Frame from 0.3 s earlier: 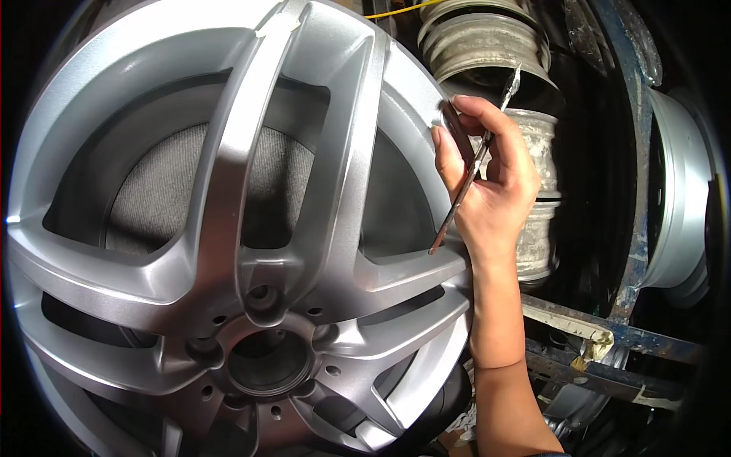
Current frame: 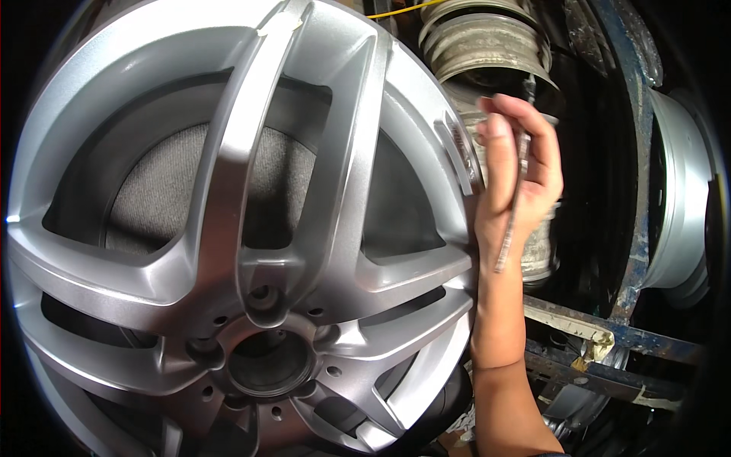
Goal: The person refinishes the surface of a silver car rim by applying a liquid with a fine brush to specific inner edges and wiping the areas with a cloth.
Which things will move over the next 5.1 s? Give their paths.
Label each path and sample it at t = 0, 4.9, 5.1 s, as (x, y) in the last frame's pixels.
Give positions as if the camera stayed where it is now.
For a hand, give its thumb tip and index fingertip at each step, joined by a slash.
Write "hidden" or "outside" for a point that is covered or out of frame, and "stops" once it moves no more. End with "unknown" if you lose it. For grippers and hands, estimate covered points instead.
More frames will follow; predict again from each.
thin dark-handled paintbrush: (519, 177) (466, 216) (529, 254)
right hand: (491, 124)/(499, 101) (450, 187)/(451, 156) (500, 221)/(517, 209)

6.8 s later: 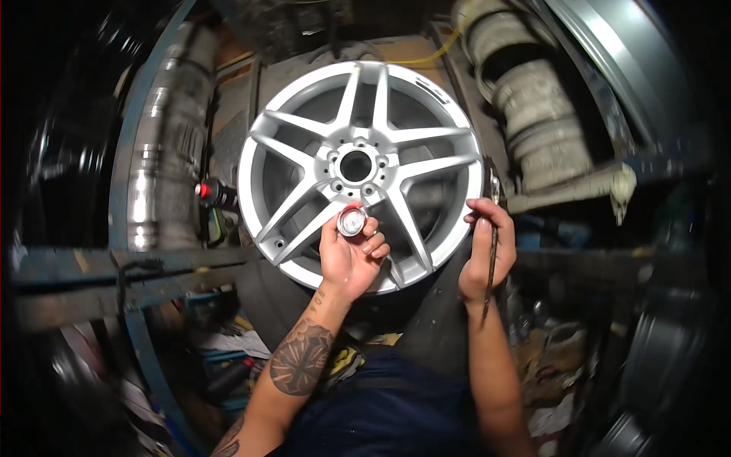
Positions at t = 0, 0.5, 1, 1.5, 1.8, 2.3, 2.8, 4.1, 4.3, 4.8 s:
silver five-double-spoke car rim: (355, 167) (355, 167) (355, 167) (353, 162) (356, 170) (340, 181) (350, 181) stops
thin dark-handled paintbrush: (493, 249) (532, 268) (484, 154) (438, 134) (447, 140) (422, 266) (401, 266) (365, 301) stops
small red cup of silver paint: (352, 221) (355, 232) (290, 247) (292, 233) (309, 216) (318, 267) (332, 332) (343, 362) (345, 350) (337, 345)
left hand: (341, 215)/(360, 207) (345, 215)/(369, 221) (269, 238)/(297, 232) (274, 227)/(288, 216) (287, 220)/(305, 203) (263, 133)/(267, 124) (321, 327)/(346, 335) (348, 364)/(356, 355) (351, 348)/(358, 348) (339, 342)/(347, 345)
right hand: (484, 222)/(477, 203) (522, 241)/(514, 221) (467, 130)/(459, 116) (427, 115)/(421, 104) (434, 123)/(427, 108) (413, 244)/(409, 212) (388, 268)/(386, 268) (367, 303)/(366, 291) stops

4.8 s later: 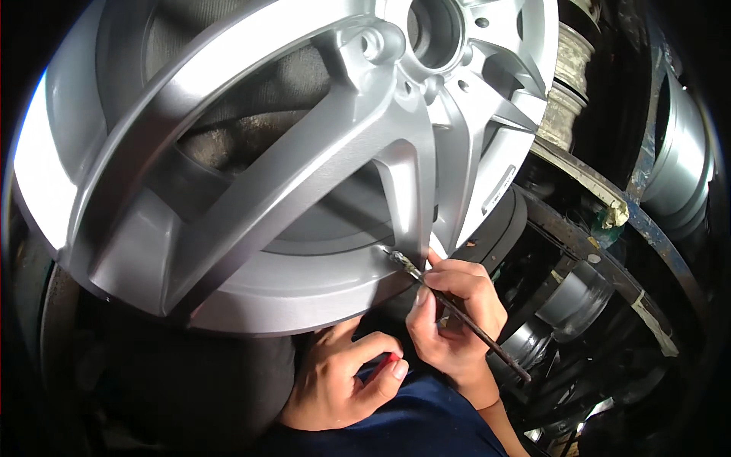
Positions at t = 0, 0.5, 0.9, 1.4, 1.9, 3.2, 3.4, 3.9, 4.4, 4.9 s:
thin dark-handled paintbrush: (457, 312) (457, 306) (454, 306) (453, 305) (453, 306) (452, 310) (455, 311) (453, 310) (456, 312) (501, 331)
small red cup of silver paint: (386, 367) (383, 372) (384, 377) (383, 378) stops
left hand: (404, 368)/(394, 356) (407, 371)/(396, 359) (406, 377)/(397, 368) (404, 380)/(398, 370) (412, 378)/(394, 367) stops
right hand: (421, 287)/(431, 278) (419, 286)/(432, 273) (417, 284)/(428, 266) (414, 283)/(425, 265) (414, 283)/(425, 265) (413, 285)/(424, 267) (414, 287)/(426, 268) (415, 285)/(426, 267) (418, 287)/(428, 270) (456, 332)/(440, 287)

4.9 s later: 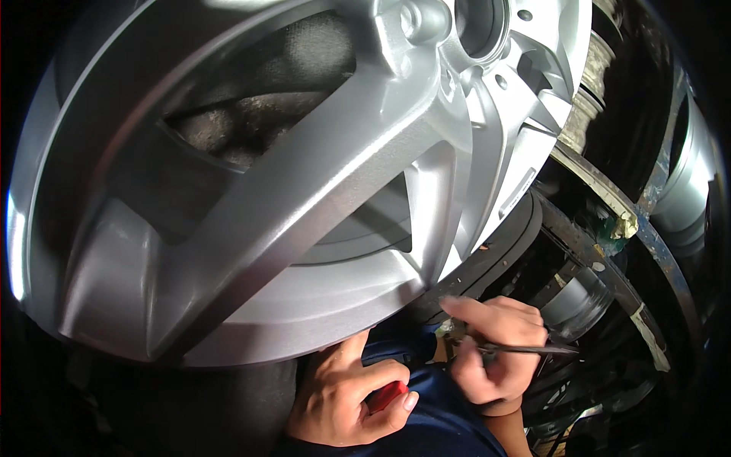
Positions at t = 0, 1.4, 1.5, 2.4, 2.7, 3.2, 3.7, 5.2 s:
thin dark-handled paintbrush: (514, 347) (531, 355) (536, 350) (538, 310) (510, 275) (480, 260) (488, 251) (460, 375)
small red cup of silver paint: (388, 395) (386, 397) (388, 400) (382, 388) (373, 362) (329, 281) (342, 336) (400, 409)
left hand: (420, 397)/(400, 380) (416, 399)/(399, 384) (410, 403)/(399, 387) (392, 396)/(389, 381) (385, 347)/(389, 343) (346, 259)/(341, 270) (346, 316)/(357, 327) (383, 414)/(421, 393)
right hand: (466, 344)/(455, 299) (484, 338)/(486, 330) (508, 337)/(506, 331) (528, 311)/(523, 303) (528, 272)/(519, 260) (501, 250)/(497, 227) (496, 250)/(492, 238) unknown

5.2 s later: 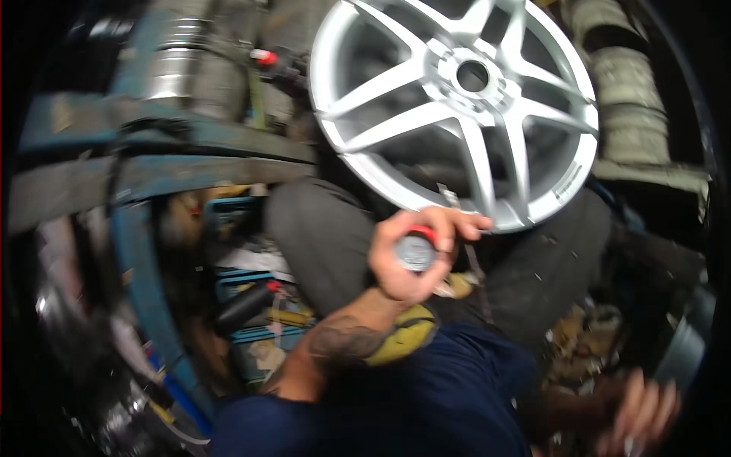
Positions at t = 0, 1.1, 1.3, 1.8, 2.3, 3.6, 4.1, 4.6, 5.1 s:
thin dark-handled paintbrush: (472, 254) (505, 227) (511, 218) (506, 221) (499, 217) stops
small red cup of silver paint: (416, 250) (425, 277) (417, 283) (409, 282) (406, 286) (403, 295) stops
left hand: (396, 211)/(437, 255) (424, 265)/(436, 289) (427, 274)/(438, 286) (415, 275)/(433, 283) (415, 279)/(432, 285) (419, 289)/(422, 288) (419, 292)/(420, 289) (417, 291)/(420, 288) (420, 298)/(419, 292)

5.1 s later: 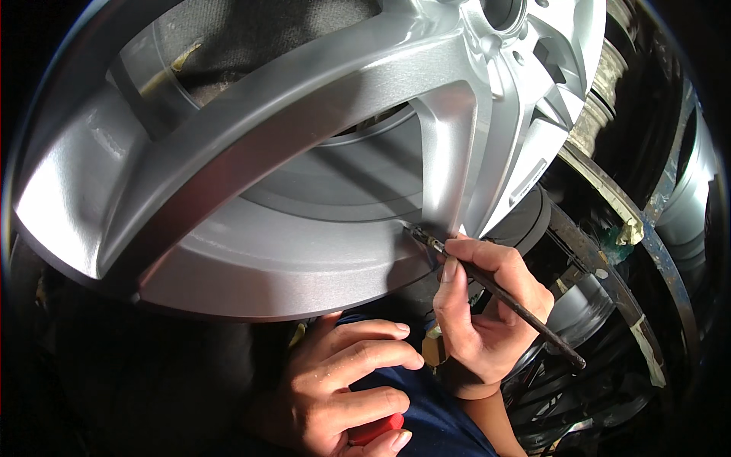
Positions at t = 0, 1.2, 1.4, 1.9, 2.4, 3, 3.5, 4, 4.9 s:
thin dark-handled paintbrush: (499, 292) (499, 295) (535, 321) (475, 310) (472, 303) (452, 284) (498, 334) (471, 357) (478, 380)
left hand: (408, 429)/(390, 407) (405, 429)/(388, 407) (403, 429)/(388, 410) (398, 433)/(389, 405) (383, 422)/(379, 396) (399, 430)/(382, 407) (398, 420)/(395, 387) (400, 436)/(382, 404) (402, 432)/(386, 406)
right hand: (446, 266)/(455, 250) (449, 269)/(458, 253) (501, 301)/(504, 292) (440, 311)/(426, 243) (439, 306)/(421, 234) (424, 292)/(408, 220) (458, 323)/(443, 289) (437, 346)/(437, 326) (449, 362)/(447, 339)

